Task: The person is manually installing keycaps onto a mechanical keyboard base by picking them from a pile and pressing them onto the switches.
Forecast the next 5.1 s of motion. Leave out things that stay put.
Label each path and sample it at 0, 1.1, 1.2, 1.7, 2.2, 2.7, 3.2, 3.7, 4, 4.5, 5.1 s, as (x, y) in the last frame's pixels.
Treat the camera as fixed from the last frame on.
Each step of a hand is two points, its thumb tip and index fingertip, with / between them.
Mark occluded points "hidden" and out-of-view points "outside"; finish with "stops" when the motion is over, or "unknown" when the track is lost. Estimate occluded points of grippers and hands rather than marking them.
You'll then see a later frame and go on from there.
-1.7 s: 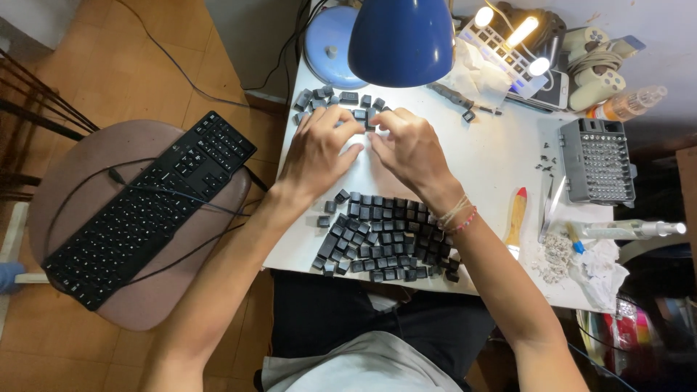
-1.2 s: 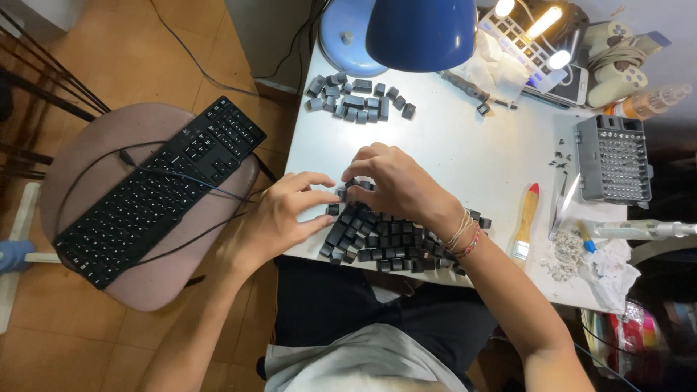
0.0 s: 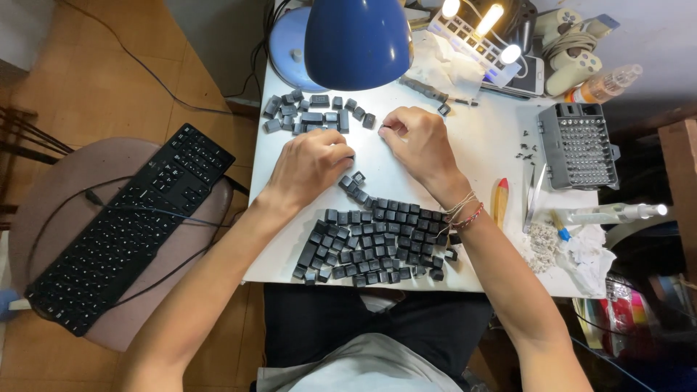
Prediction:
small black keycap: (358, 177) (358, 177) (358, 175) (397, 108) (378, 98) (374, 101) hidden hidden hidden hidden hidden
small black keycap: (353, 189) (353, 189) (353, 189) (353, 189) (353, 189) (353, 189) (353, 189) (353, 189) (353, 189) (356, 193) (375, 150)
left hand: (344, 162)/(348, 160) (342, 179)/(351, 165) (340, 185)/(352, 169) (345, 121)/(354, 109) (352, 68)/(353, 73) (340, 71)/(341, 73) (346, 72)/(347, 74) (335, 89)/(337, 89) (344, 128)/(353, 119) (343, 196)/(356, 185) (350, 175)/(353, 173)
right hand: (386, 130)/(385, 127) (365, 181)/(357, 166) (362, 185)/(358, 172) (396, 116)/(393, 104) (375, 103)/(385, 99) (371, 104)/(385, 102) (371, 98)/(373, 98) (368, 100)/(366, 91) (381, 131)/(381, 125) (366, 201)/(366, 185) (370, 155)/(372, 147)

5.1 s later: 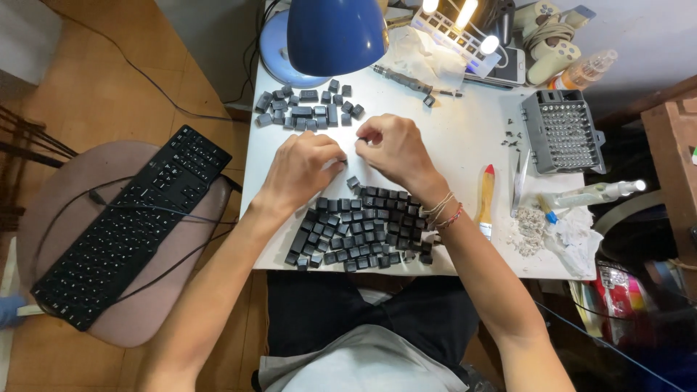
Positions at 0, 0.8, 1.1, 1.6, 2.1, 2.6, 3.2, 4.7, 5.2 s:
long black keycap: (298, 242) (298, 242) (298, 242) (298, 242) (298, 242) (298, 242) (298, 242) (298, 242) (304, 226)
small black keycap: (343, 162) (368, 140) (377, 133) (379, 106) (373, 103) (362, 99) hidden hidden hidden
small black keycap: (363, 140) (362, 93) (365, 90) hidden hidden hidden hidden hidden hidden
left hand: (340, 165)/(341, 162) (362, 136)/(363, 136) (372, 128)/(373, 130) (373, 107)/(379, 104) (367, 81)/(352, 94) (351, 71)/(344, 81) (339, 73)/(341, 73) (294, 264)/(298, 259) (295, 244)/(299, 241)
right hand: (358, 144)/(359, 137) (366, 95)/(361, 89) (385, 92)/(379, 85) (386, 112)/(383, 98) (378, 109)/(378, 96) (370, 106)/(367, 92) (366, 100)/(361, 92) (302, 231)/(297, 229) (301, 202)/(299, 200)

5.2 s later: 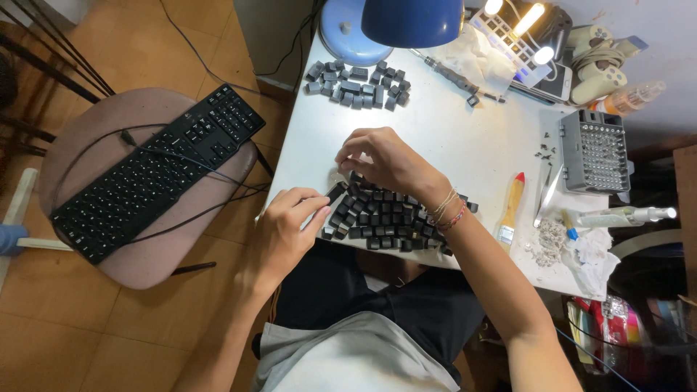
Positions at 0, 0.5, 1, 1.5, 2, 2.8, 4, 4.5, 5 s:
long black keycap: (335, 194) (337, 174) (395, 138) (418, 108) (420, 99) stops
left hand: (327, 207)/(331, 205) (333, 191)/(333, 185) (377, 141)/(382, 142) (402, 121)/(407, 122) (410, 112)/(412, 109) (407, 101)/(409, 94) (420, 104)/(418, 109) (413, 104)/(415, 108) (367, 162)/(375, 148)
right hand: (339, 168)/(337, 167) (340, 178)/(334, 168) (403, 138)/(403, 129) (431, 107)/(428, 98) (429, 103)/(431, 93) (430, 83)/(425, 76) (436, 103)/(440, 96) (431, 90)/(430, 85) (401, 143)/(397, 136)

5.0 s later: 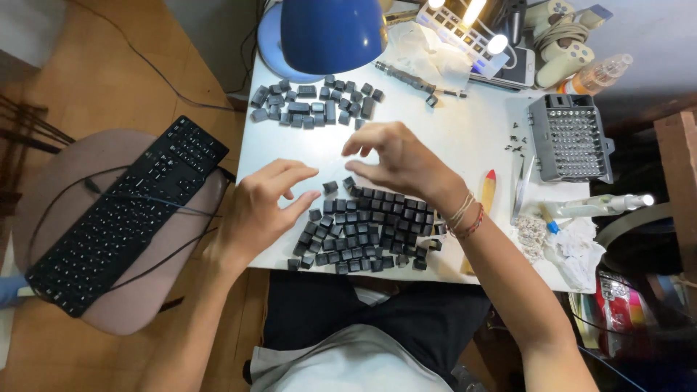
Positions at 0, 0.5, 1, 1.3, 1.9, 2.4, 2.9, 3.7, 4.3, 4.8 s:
small black keycap: hidden hidden hidden hidden (292, 229) (340, 145) (386, 112) (387, 127) (388, 126) (385, 120)
left hand: (314, 191)/(319, 176) (294, 281)/(287, 270) (294, 268)/(293, 256) (293, 260)/(294, 248) (284, 240)/(284, 233) (312, 186)/(314, 183) (370, 146)/(372, 143) (369, 144)/(368, 146) (376, 135)/(371, 137) (370, 128)/(367, 132)
right hand: (349, 165)/(343, 158) (302, 241)/(297, 243) (301, 240)/(294, 238) (296, 239)/(291, 238) (297, 239)/(289, 231) (340, 154)/(336, 143) (387, 117)/(385, 106) (404, 111)/(402, 106) (393, 125)/(396, 114) (385, 127)/(386, 117)

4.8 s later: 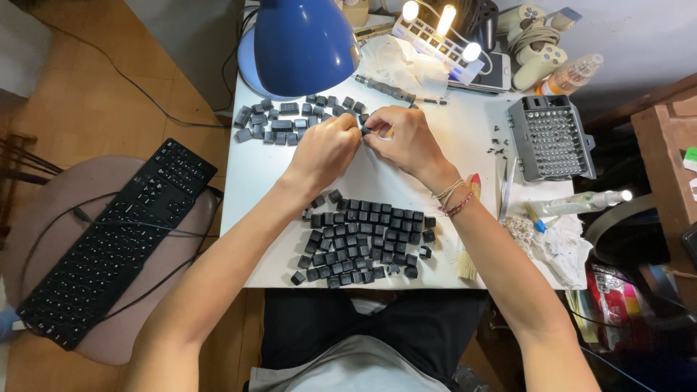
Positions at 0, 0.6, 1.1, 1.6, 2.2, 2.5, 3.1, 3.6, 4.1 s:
left hand: (352, 139)/(350, 144) (315, 201)/(324, 188) (326, 190)/(331, 181) (335, 87)/(319, 98) (334, 86)/(329, 79) (333, 91)/(333, 76) (307, 230)/(319, 214) (356, 139)/(356, 127) (315, 102)/(308, 84)
right hand: (367, 138)/(367, 128) (331, 197)/(331, 190) (372, 142)/(373, 141) (361, 78)/(381, 97) (339, 76)/(345, 91) (335, 79)/(352, 90) (326, 181)/(323, 177) (361, 142)/(358, 133) (357, 88)/(351, 86)

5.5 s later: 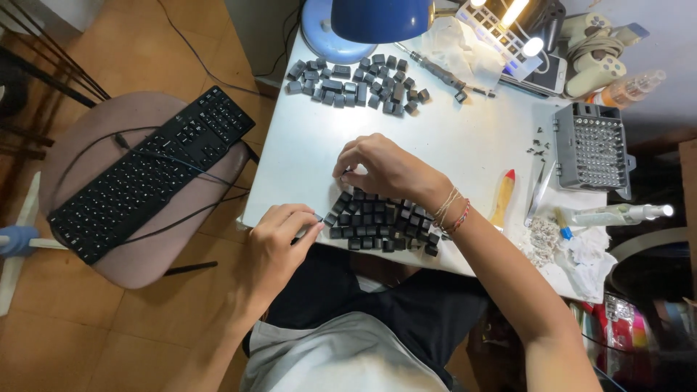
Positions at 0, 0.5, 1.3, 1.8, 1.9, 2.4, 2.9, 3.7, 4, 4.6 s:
small black keycap: hidden hidden (338, 168) (404, 130) (424, 117) (422, 70) hidden hidden hidden hidden
small black keycap: hidden hidden hidden hidden (414, 141) (414, 141) (414, 141) (430, 122) (433, 119) (428, 114)
small black keycap: (331, 219) (330, 218) (329, 213) (349, 150) (365, 134) (411, 125) (411, 123) (423, 122) (424, 121) (418, 111)
left hand: (321, 225)/(315, 227) (324, 224)/(332, 214) (327, 218)/(333, 208) (347, 154)/(348, 146) (361, 137)/(363, 130) (406, 128)/(411, 120) (404, 124)/(406, 120) (415, 122)/(415, 120) (415, 120)/(418, 119) (399, 118)/(413, 97)
right hand: (342, 181)/(333, 180) (344, 207)/(335, 202) (337, 179)/(334, 171) (403, 137)/(404, 130) (426, 124)/(427, 114) (427, 75)/(424, 64) (431, 86)/(431, 81) (434, 126)/(433, 118) (432, 128)/(432, 116) (428, 118)/(426, 105)

